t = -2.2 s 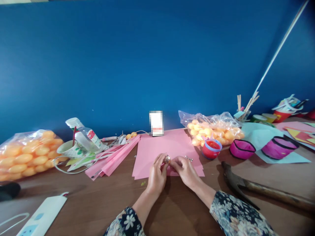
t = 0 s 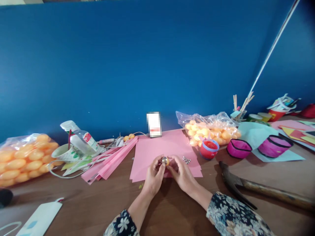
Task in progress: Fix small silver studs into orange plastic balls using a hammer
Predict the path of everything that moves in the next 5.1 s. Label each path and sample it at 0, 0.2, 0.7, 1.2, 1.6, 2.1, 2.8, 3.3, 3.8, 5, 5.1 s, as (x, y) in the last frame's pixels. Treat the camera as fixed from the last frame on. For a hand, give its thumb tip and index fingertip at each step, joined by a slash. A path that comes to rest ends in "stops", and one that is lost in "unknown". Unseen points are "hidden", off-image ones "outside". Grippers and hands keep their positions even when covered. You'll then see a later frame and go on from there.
left hand: (165, 162)/(165, 156) (165, 162)/(165, 157) (166, 163)/(165, 155) (168, 164)/(165, 155) (170, 167)/(166, 157) stops

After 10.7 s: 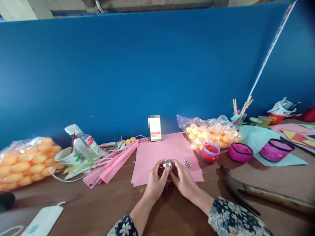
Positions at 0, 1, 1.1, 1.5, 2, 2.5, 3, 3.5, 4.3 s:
right hand: (170, 170)/(168, 163) (169, 170)/(168, 162) (169, 170)/(169, 162) (171, 171)/(168, 163) (169, 170)/(168, 163) (174, 172)/(168, 162) (173, 172)/(168, 161) (171, 171)/(167, 162) (247, 183)/(242, 166)

